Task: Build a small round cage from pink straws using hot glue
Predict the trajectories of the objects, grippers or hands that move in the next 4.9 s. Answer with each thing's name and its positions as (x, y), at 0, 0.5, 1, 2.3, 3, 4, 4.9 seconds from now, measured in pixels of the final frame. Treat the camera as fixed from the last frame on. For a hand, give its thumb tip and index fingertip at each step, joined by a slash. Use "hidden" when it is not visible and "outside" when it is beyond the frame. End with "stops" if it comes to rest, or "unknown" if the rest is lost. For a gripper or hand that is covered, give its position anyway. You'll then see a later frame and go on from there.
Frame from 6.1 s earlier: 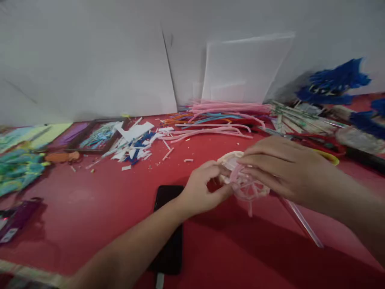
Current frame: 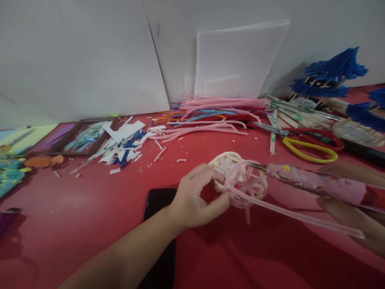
round cage of pink straws and wooden sticks: (239, 180) (238, 180) (241, 180) (247, 183) (246, 184) (242, 182) (264, 203)
pink hot glue gun: (322, 185) (281, 167) (274, 164) stops
left hand: (232, 192)/(224, 192) (227, 189)/(221, 189) (237, 200)/(233, 196) (245, 209)/(241, 210) (247, 206)/(233, 214) (241, 204)/(231, 214) (238, 184)/(239, 183)
right hand: (318, 192)/(316, 194) (293, 171)/(279, 160) (288, 227)/(274, 208) (293, 219)/(265, 208) (273, 214)/(263, 209) (272, 190)/(271, 194) (265, 185)/(263, 187)

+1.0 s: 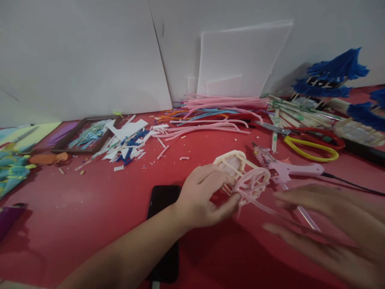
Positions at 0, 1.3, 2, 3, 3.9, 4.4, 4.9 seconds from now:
round cage of pink straws and wooden sticks: (243, 176) (249, 179) (248, 180) (244, 179) (266, 198) (261, 189) (257, 187)
left hand: (240, 195)/(235, 191) (247, 205)/(243, 205) (249, 201)/(236, 209) (244, 199)/(234, 209) (240, 180)/(241, 179) (255, 192)/(254, 200) (249, 194)/(247, 178)
right hand: (289, 221)/(275, 203) (294, 214)/(266, 203) (274, 208)/(264, 204) (274, 185)/(273, 190) (267, 180)/(265, 183) (271, 187)/(256, 188) (277, 180)/(271, 180)

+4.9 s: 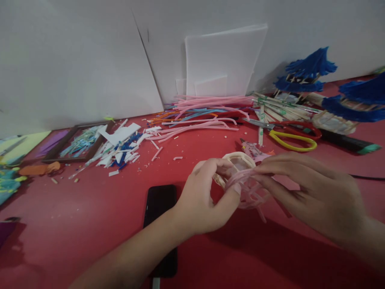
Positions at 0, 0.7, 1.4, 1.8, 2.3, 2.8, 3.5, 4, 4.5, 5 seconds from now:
round cage of pink straws and wooden sticks: (244, 180) (243, 180) (245, 176) (247, 178) (246, 182) (249, 183) (249, 179) (248, 176) (244, 178) (237, 171)
pink hot glue gun: (259, 154) (259, 154) (259, 154) (259, 154) (259, 154) (259, 154) (259, 154) (259, 154) (267, 160) (304, 189)
left hand: (237, 187)/(235, 173) (213, 162)/(225, 164) (252, 201)/(242, 192) (257, 200)/(251, 196) (245, 191)/(247, 195) (240, 186)/(237, 175) (239, 191)/(245, 183) (237, 187)/(239, 180) (225, 180)/(226, 175) (226, 179)/(224, 174)
right hand: (260, 172)/(256, 173) (262, 172)/(256, 175) (257, 172)/(258, 174) (256, 177)/(261, 181) (255, 183)/(259, 184) (259, 178)/(257, 179) (259, 182)/(259, 191) (266, 201)/(254, 198) (278, 162)/(267, 154) (311, 197)/(286, 179)

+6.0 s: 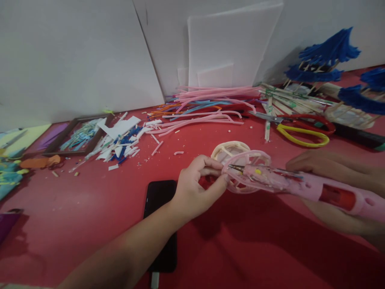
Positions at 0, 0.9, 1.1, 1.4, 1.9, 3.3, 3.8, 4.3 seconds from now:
round cage of pink straws and wooden sticks: (239, 167) (239, 167) (238, 166) (238, 167) (237, 166) (241, 168) (245, 169) (247, 172)
pink hot glue gun: (304, 185) (311, 177) (312, 175) (316, 172) (319, 171) (282, 161) stops
left hand: (228, 176)/(220, 172) (228, 176)/(219, 172) (227, 175)/(218, 172) (227, 174)/(218, 171) (224, 173)/(217, 170) (230, 180)/(224, 179) (234, 186)/(229, 185) (237, 192)/(233, 193)
right hand: (294, 185)/(289, 180) (308, 179)/(306, 179) (309, 178)/(310, 179) (312, 176)/(312, 174) (316, 173)/(315, 175) unknown

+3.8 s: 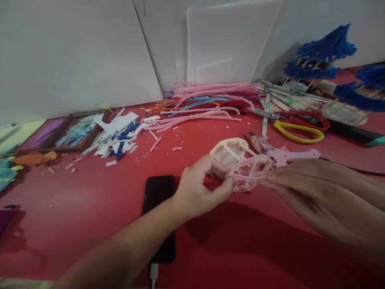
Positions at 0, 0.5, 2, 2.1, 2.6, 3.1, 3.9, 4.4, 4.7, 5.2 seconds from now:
round cage of pink straws and wooden sticks: (242, 164) (244, 166) (244, 164) (244, 164) (246, 165) (244, 166) (244, 167) (245, 168) (253, 184) (251, 206)
left hand: (231, 180)/(226, 179) (234, 185)/(230, 186) (245, 186)/(236, 191) (243, 185)/(235, 188) (242, 186)/(240, 188) (237, 183)/(234, 187) (237, 184)/(235, 188) (239, 187)/(236, 189) (241, 180)/(237, 186) (240, 177)/(242, 185)
right hand: (278, 184)/(260, 180) (275, 185)/(270, 187) (263, 179)/(257, 186) (261, 181)/(255, 186) (262, 185)/(253, 191) (266, 175)/(261, 180) (259, 172)/(260, 163) (260, 173)/(257, 169) (259, 171)/(256, 170) (244, 182)/(242, 181)

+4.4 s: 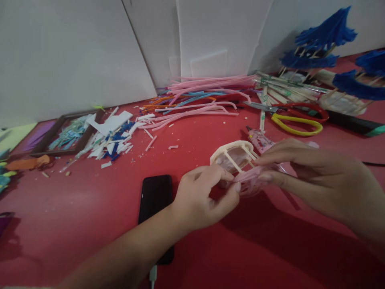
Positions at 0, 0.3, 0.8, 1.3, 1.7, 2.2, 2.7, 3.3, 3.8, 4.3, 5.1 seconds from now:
round cage of pink straws and wooden sticks: (242, 165) (251, 181) (249, 205) (247, 200) (245, 166) (249, 146) (250, 146) (247, 151) (244, 154) (243, 159) (239, 181)
left hand: (237, 185)/(234, 187) (238, 178)/(234, 184) (238, 175)/(240, 183) (228, 166)/(225, 175) (230, 162)/(218, 159) (238, 165)/(235, 165) (228, 161)/(229, 164) (229, 162)/(227, 171) (235, 165)/(239, 165) (240, 167)/(239, 167) (192, 132)/(188, 139)
right hand: (257, 170)/(254, 166) (256, 168)/(253, 167) (241, 180)/(239, 179) (242, 177)/(240, 174) (257, 148)/(254, 153) unknown

